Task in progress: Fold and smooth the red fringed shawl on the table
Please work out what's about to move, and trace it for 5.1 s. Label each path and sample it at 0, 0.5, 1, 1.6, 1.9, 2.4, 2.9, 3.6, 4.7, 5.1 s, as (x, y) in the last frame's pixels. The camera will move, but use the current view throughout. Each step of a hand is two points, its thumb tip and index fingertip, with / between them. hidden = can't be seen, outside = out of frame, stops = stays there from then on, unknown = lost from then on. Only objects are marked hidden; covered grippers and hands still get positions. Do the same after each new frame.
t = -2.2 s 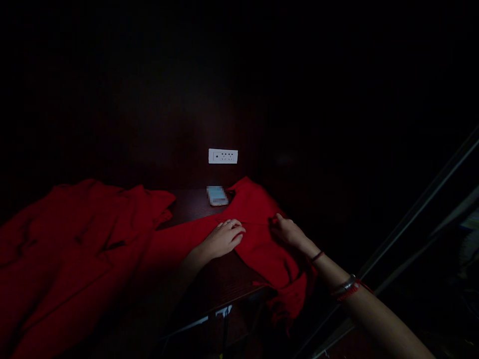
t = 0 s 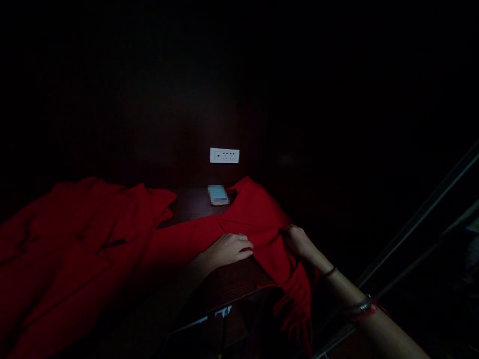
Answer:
left hand: (252, 253)/(254, 251) (253, 240)/(250, 249) (257, 266)/(258, 268) (245, 251)/(247, 236) (246, 251)/(247, 236) (245, 248)/(241, 231) (240, 239)/(235, 225) (222, 226)/(221, 216) (217, 232)/(217, 221) (121, 248)/(120, 227)
right hand: (286, 234)/(278, 231) (290, 230)/(282, 226) (304, 256)/(282, 247) (286, 242)/(282, 231) (297, 245)/(292, 231) (271, 248)/(270, 232) (251, 232)/(253, 219) (239, 231)/(236, 222) (231, 223)/(231, 221) (220, 230)/(218, 221)

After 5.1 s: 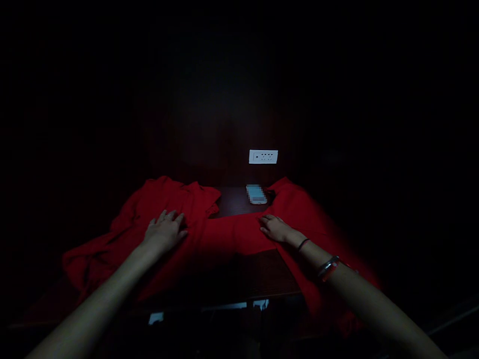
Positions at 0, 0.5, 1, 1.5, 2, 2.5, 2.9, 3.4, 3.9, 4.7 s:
red fringed shawl: (239, 235) (206, 246) (232, 236) (231, 240) (272, 240) (265, 238) (256, 238) (268, 236) (265, 238) (288, 237)
left hand: (186, 231)/(184, 215) (161, 218)/(159, 205) (188, 242)/(191, 223) (226, 206)/(227, 198) (246, 220)/(242, 207) (225, 225)/(216, 209) (228, 214)/(221, 202) (221, 217)/(215, 204) (225, 222)/(221, 206) unknown
right hand: (259, 228)/(257, 220) (172, 241)/(177, 219) (261, 211)/(257, 208) (241, 220)/(236, 218) (328, 202)/(323, 199) (302, 213)/(310, 197) (259, 234)/(262, 214) (337, 185)/(332, 184) (282, 233)/(280, 229) (296, 223)/(294, 214)

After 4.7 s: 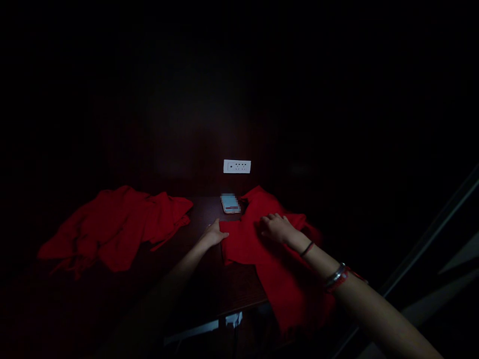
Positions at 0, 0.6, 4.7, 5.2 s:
red fringed shawl: (260, 244) (269, 257) (276, 188) (214, 175)
right hand: (266, 229)/(265, 221) (263, 243)/(262, 245) (294, 137)/(292, 135) (251, 164)/(247, 164)

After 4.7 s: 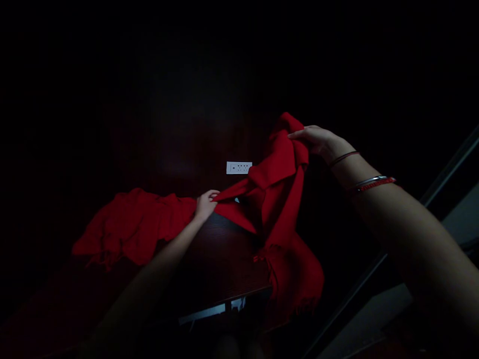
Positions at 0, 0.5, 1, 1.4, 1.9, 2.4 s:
red fringed shawl: (273, 184) (217, 175) (198, 240) (188, 236) stops
left hand: (220, 196)/(221, 191) (99, 155)/(114, 146) (176, 238)/(177, 231) (223, 229)/(218, 219) unknown
right hand: (288, 137)/(286, 136) (250, 163)/(247, 164) (238, 220)/(242, 219) (266, 234)/(268, 222) (271, 238)/(273, 227) (273, 233)/(274, 221)

